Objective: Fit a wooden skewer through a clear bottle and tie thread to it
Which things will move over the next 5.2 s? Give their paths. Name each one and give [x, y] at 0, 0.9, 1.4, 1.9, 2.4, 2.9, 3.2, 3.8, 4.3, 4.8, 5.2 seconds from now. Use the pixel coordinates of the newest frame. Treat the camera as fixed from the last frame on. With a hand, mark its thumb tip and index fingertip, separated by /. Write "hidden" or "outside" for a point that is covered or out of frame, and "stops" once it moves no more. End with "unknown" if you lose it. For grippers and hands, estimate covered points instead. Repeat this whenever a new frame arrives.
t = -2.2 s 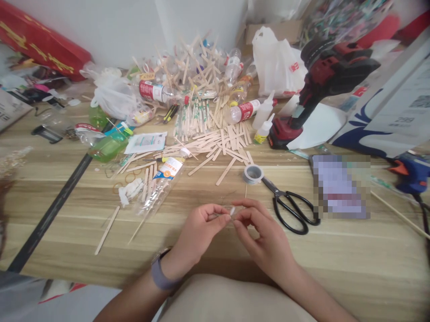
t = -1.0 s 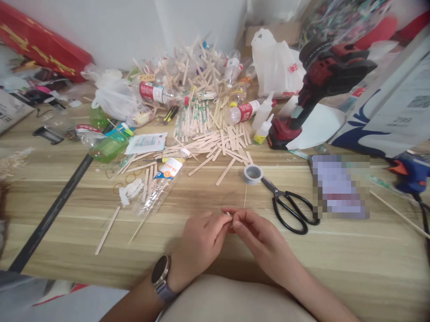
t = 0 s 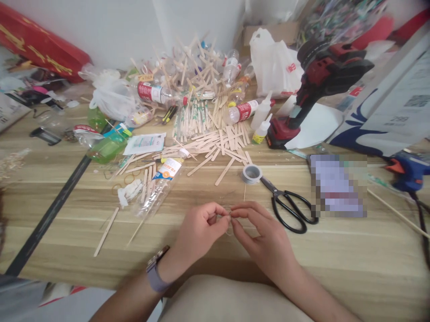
small white plastic ring: [229, 220] [231, 228] [232, 230] [230, 231] [227, 232] [228, 223] [231, 229] [226, 225] [225, 217] [229, 213] [230, 207]
left hand: [226, 218]/[227, 223] [226, 225]/[229, 228] [226, 226]/[229, 229] [223, 225]/[231, 229] [230, 224]/[224, 229] [230, 222]/[224, 227] [230, 216]/[226, 221] [226, 209]/[226, 214] [219, 206]/[219, 212] [218, 206]/[223, 211] [220, 207]/[222, 216]
right hand: [237, 217]/[231, 220] [237, 221]/[233, 228] [238, 222]/[234, 233] [238, 224]/[239, 235] [237, 219]/[233, 224] [235, 220]/[231, 227] [243, 222]/[241, 229] [239, 227]/[241, 237] [241, 226]/[238, 231] [244, 223]/[240, 228] [243, 218]/[240, 223]

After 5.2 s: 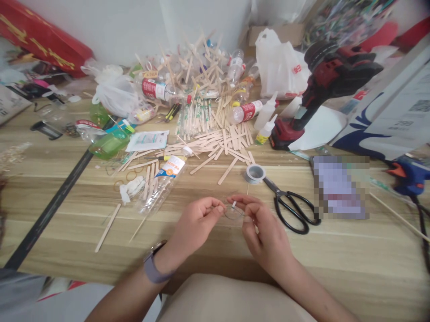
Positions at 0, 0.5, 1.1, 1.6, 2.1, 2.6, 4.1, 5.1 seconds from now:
small white plastic ring: [234, 206] [236, 208] hidden hidden [225, 219] hidden hidden [231, 215]
left hand: [224, 206]/[226, 214] [220, 213]/[226, 213] [231, 218]/[234, 221] [224, 219]/[223, 221] [222, 222]/[220, 223] [223, 219]/[221, 222] [231, 225]/[226, 227] [229, 216]/[225, 223]
right hand: [247, 217]/[245, 222] [247, 213]/[246, 219] [238, 214]/[236, 222] [234, 218]/[230, 218] [230, 223]/[225, 217] [232, 220]/[227, 224] [238, 222]/[233, 228] [238, 221]/[232, 227]

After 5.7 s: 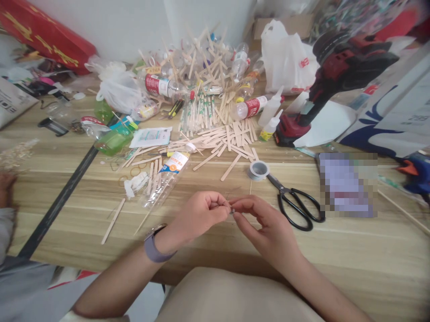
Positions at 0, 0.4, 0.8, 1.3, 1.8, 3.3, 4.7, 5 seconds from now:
small white plastic ring: [232, 210] [233, 214] [233, 217] [234, 222] [232, 227] [231, 232] [234, 229] [247, 211]
left hand: [228, 210]/[228, 215] [228, 210]/[229, 216] [228, 213]/[228, 218] [227, 211]/[229, 214] [225, 214]/[230, 216] [228, 216]/[231, 220] [234, 217]/[232, 223] [227, 212]/[226, 220]
right hand: [237, 213]/[233, 213] [238, 213]/[234, 219] [240, 215]/[234, 220] [238, 213]/[235, 222] [236, 214]/[233, 214] [236, 218]/[234, 224] [242, 220]/[241, 226] [253, 218]/[249, 224]

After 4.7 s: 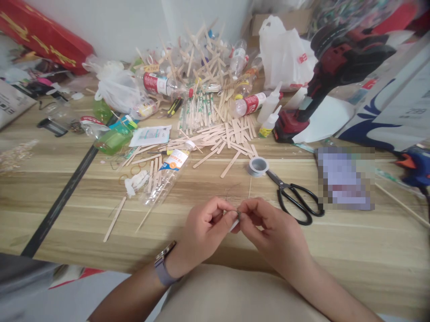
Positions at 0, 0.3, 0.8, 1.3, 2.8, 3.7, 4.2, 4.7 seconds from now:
small white plastic ring: [234, 224] [247, 206] [244, 202] [234, 203] [236, 201] [228, 198] [229, 202] [239, 206]
left hand: [234, 212]/[232, 218] [227, 207]/[226, 216] [228, 208]/[229, 214] [228, 209]/[233, 214] [229, 211]/[235, 209] [225, 209]/[229, 209] [226, 210]/[231, 210] [226, 215]/[234, 217]
right hand: [242, 215]/[241, 220] [253, 212]/[249, 218] [248, 210]/[247, 217] [241, 211]/[241, 218] [240, 213]/[239, 221] [245, 208]/[241, 208] [241, 209]/[232, 212] [245, 213]/[238, 222]

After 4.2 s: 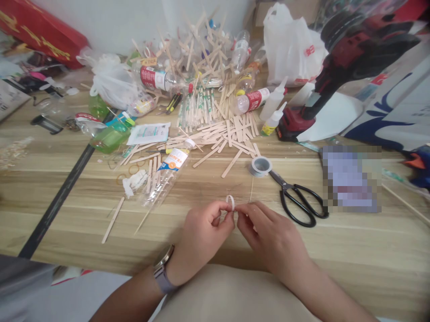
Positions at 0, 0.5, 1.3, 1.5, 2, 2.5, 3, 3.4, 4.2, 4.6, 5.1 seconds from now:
small white plastic ring: [230, 204] [241, 208] [240, 210] [241, 213] [233, 208] [238, 211] [238, 203] [242, 208] [245, 207] [243, 215] [242, 224]
thin dark thread: [234, 212] [232, 200] [232, 203] [232, 202] [237, 215] [232, 206] [240, 211] [233, 205] stops
left hand: [227, 213]/[232, 212] [228, 218]/[235, 220] [230, 220]/[235, 225] [228, 219]/[235, 224] [232, 220]/[235, 216] [229, 214]/[235, 220] [232, 206]/[236, 212] [229, 206]/[232, 212] [237, 215]/[238, 212] [234, 211]/[240, 213] [233, 215]/[245, 216]
right hand: [243, 212]/[233, 215] [247, 217]/[240, 226] [246, 219]/[240, 231] [247, 221]/[239, 233] [246, 217]/[239, 221] [244, 218]/[240, 223] [248, 206]/[243, 203] [244, 200]/[238, 203] [250, 207]/[244, 204] [249, 214]/[241, 209] [250, 216]/[234, 215]

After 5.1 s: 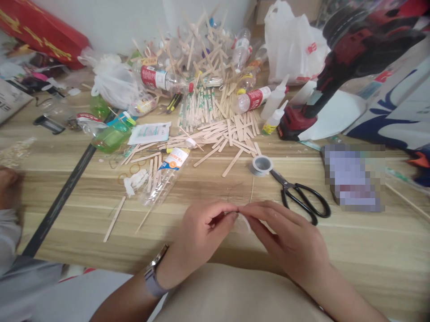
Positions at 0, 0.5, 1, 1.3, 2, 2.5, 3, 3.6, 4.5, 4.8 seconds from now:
small white plastic ring: [243, 223] [238, 207] [236, 205] [238, 206] [245, 201] [243, 201] [237, 208] hidden hidden hidden
thin dark thread: [234, 206] [241, 214] [238, 212] [241, 213] [236, 202] [235, 202] [235, 203] [235, 205] stops
left hand: [233, 214]/[246, 215] [234, 216]/[237, 216] [234, 215]/[238, 218] [236, 215]/[238, 217] [233, 204]/[229, 214] [230, 206]/[230, 214] [235, 207]/[239, 210] [228, 209]/[231, 216] [230, 213]/[233, 217] [228, 212]/[230, 222]
right hand: [251, 215]/[235, 214] [252, 216]/[243, 220] [248, 217]/[243, 227] [249, 213]/[246, 220] [250, 211]/[243, 212] [247, 207]/[242, 210] [238, 205]/[239, 213] [236, 207]/[232, 206] [243, 213]/[241, 223] [243, 211]/[241, 220]

